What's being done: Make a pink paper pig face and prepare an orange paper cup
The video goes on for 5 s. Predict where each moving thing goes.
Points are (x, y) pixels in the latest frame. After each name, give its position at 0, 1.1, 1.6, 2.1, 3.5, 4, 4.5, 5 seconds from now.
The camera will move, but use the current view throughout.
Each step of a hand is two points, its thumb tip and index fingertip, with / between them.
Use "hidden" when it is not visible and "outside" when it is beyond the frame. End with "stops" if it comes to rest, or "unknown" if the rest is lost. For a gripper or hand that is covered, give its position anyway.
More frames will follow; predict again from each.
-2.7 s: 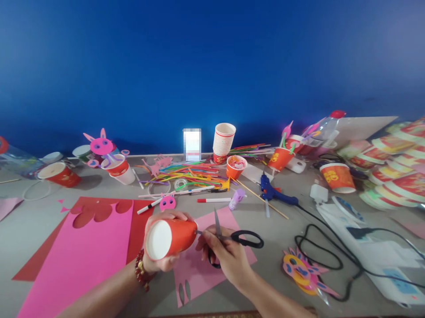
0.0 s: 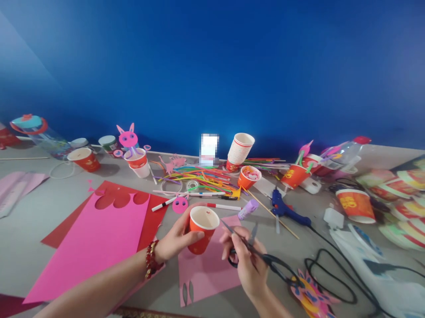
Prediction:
orange paper cup: (202, 229) (202, 227) (203, 226) (203, 226) (202, 223) (200, 214) (201, 211) (205, 211)
black-handled scissors: (256, 253) (243, 258) (243, 260) (242, 259) (239, 258) (241, 251) (240, 240) (243, 253)
left hand: (205, 233)/(206, 207) (204, 229)/(201, 208) (204, 230)/(200, 208) (203, 228)/(202, 213) (204, 226)/(207, 224) (199, 226)/(205, 226) (199, 224)/(208, 224) (204, 222)/(206, 227)
right hand: (232, 233)/(223, 241) (221, 242)/(213, 239) (221, 242)/(213, 242) (220, 241)/(211, 241) (218, 237)/(209, 240) (219, 234)/(207, 234) (221, 226)/(208, 228) (221, 232)/(210, 228)

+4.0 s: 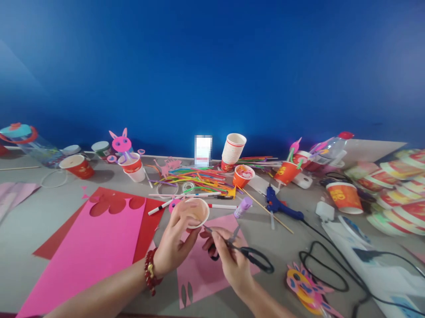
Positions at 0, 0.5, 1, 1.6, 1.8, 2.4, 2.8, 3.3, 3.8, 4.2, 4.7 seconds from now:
orange paper cup: (196, 215) (196, 211) (200, 211) (204, 211) (208, 214) (217, 212) (215, 209) (213, 207) (212, 209) (208, 206) (208, 206)
black-handled scissors: (236, 248) (235, 237) (238, 249) (238, 254) (237, 253) (234, 254) (234, 256) (234, 237) (230, 254) (235, 248) (235, 242)
left hand: (195, 227)/(201, 226) (195, 225)/(204, 223) (199, 222)/(202, 227) (202, 224)/(206, 225) (204, 227)/(207, 228) (202, 225)/(203, 229) (202, 228)/(205, 230) (202, 229)/(206, 233) (201, 221)/(200, 226) (202, 225)/(201, 228) (205, 228)/(205, 230)
right hand: (215, 233)/(203, 234) (217, 225)/(204, 228) (217, 231)/(206, 228) (218, 234)/(210, 228) (218, 234)/(210, 235) (215, 237)/(208, 237) (215, 237)/(207, 232) (215, 227)/(210, 242) (212, 237)/(205, 235) (214, 232)/(211, 239) (216, 230)/(211, 239)

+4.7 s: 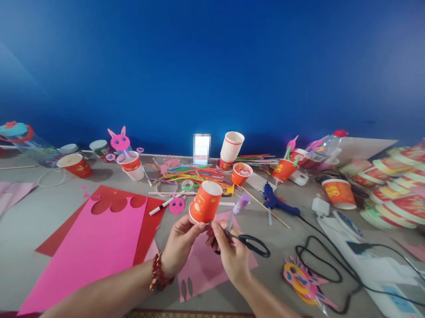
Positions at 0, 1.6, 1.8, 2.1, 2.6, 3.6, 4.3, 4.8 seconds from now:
orange paper cup: (207, 202) (191, 216) (189, 219) (189, 220) (189, 221) (191, 218) stops
black-handled scissors: (234, 237) (234, 232) (234, 230) (232, 231) (233, 231) (233, 233) (232, 249) (233, 238)
left hand: (204, 224)/(204, 226) (203, 228)/(193, 205) (203, 230)/(191, 206) unknown
right hand: (215, 225)/(210, 235) (217, 222)/(214, 233) (217, 222)/(215, 232) (215, 221)/(213, 233) (216, 221)/(214, 234) (215, 226)/(214, 237) (215, 234)/(213, 244) (213, 231)/(217, 245)

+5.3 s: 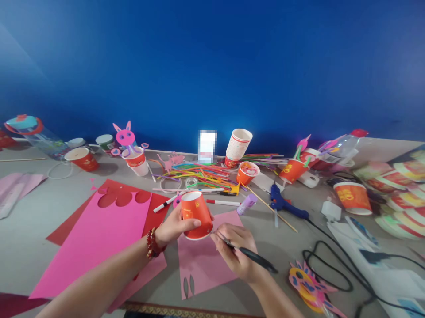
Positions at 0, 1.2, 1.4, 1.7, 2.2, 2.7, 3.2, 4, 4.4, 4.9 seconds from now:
orange paper cup: (196, 214) (196, 214) (195, 213) (196, 214) (196, 214) (195, 213) (196, 216) (195, 211) (203, 222) (197, 208)
black-handled scissors: (239, 249) (237, 255) (240, 249) (236, 260) (239, 251) (236, 252) (236, 253) (250, 243) (250, 245) (253, 233)
left hand: (202, 223)/(208, 214) (202, 221)/(207, 213) (199, 217)/(208, 212) (202, 217)/(207, 214) (204, 224)/(203, 208) (201, 215)/(204, 210) (204, 217)/(202, 209) (191, 208)/(205, 203) (194, 207)/(199, 191) (200, 219)/(207, 208)
right hand: (217, 237)/(220, 249) (216, 237)/(215, 248) (218, 237)/(220, 249) (215, 240)/(215, 251) (216, 238)/(218, 253) (215, 239)/(214, 249) (215, 238)/(213, 249) (222, 233)/(221, 231) (221, 225)/(224, 233) (232, 216)/(229, 228)

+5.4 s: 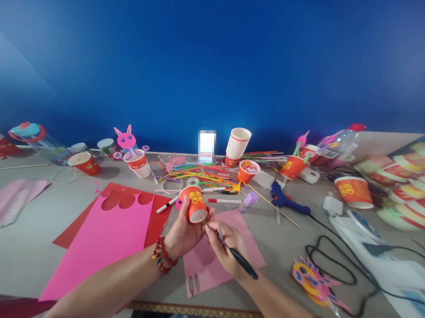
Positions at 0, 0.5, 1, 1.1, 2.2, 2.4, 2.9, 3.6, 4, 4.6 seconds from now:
black-handled scissors: (230, 250) (229, 250) (226, 251) (226, 251) (224, 246) (220, 241) (220, 238) (227, 234) (224, 234) (227, 230)
left hand: (189, 196)/(207, 206) (192, 198)/(210, 210) (192, 199)/(210, 213) (190, 200)/(209, 212) (191, 201)/(210, 212) (185, 197)/(205, 206) (193, 200)/(211, 207) (198, 206)/(211, 212) (199, 203)/(210, 203) (202, 209)/(209, 218)
right hand: (209, 229)/(209, 237) (210, 230)/(207, 237) (209, 230)/(205, 236) (209, 231)/(205, 235) (205, 227)/(205, 234) (207, 231)/(210, 239) (212, 229)/(212, 241) (219, 220)/(210, 233) (216, 225)/(215, 238) (221, 217)/(210, 229)

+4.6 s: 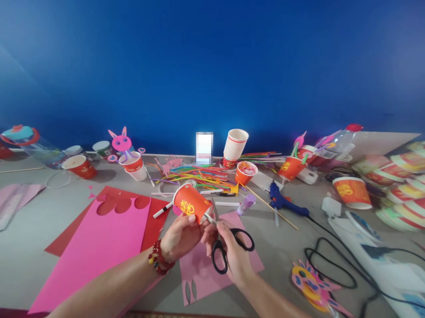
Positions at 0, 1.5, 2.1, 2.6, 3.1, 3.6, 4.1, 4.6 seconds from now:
black-handled scissors: (224, 235) (221, 240) (218, 240) (220, 239) (217, 245) (216, 246) (217, 245) (219, 239)
left hand: (198, 214)/(206, 222) (194, 206)/(208, 214) (199, 207)/(208, 217) (194, 205)/(207, 207) (190, 203)/(198, 203) (188, 202)/(196, 202) (194, 205)/(203, 209) (193, 206)/(204, 221)
right hand: (218, 221)/(207, 234) (213, 227)/(202, 233) (211, 233)/(216, 247) (211, 230)/(210, 244) (208, 235)/(208, 247) (208, 238)/(210, 252) (209, 235)/(207, 248) (211, 227)/(202, 235)

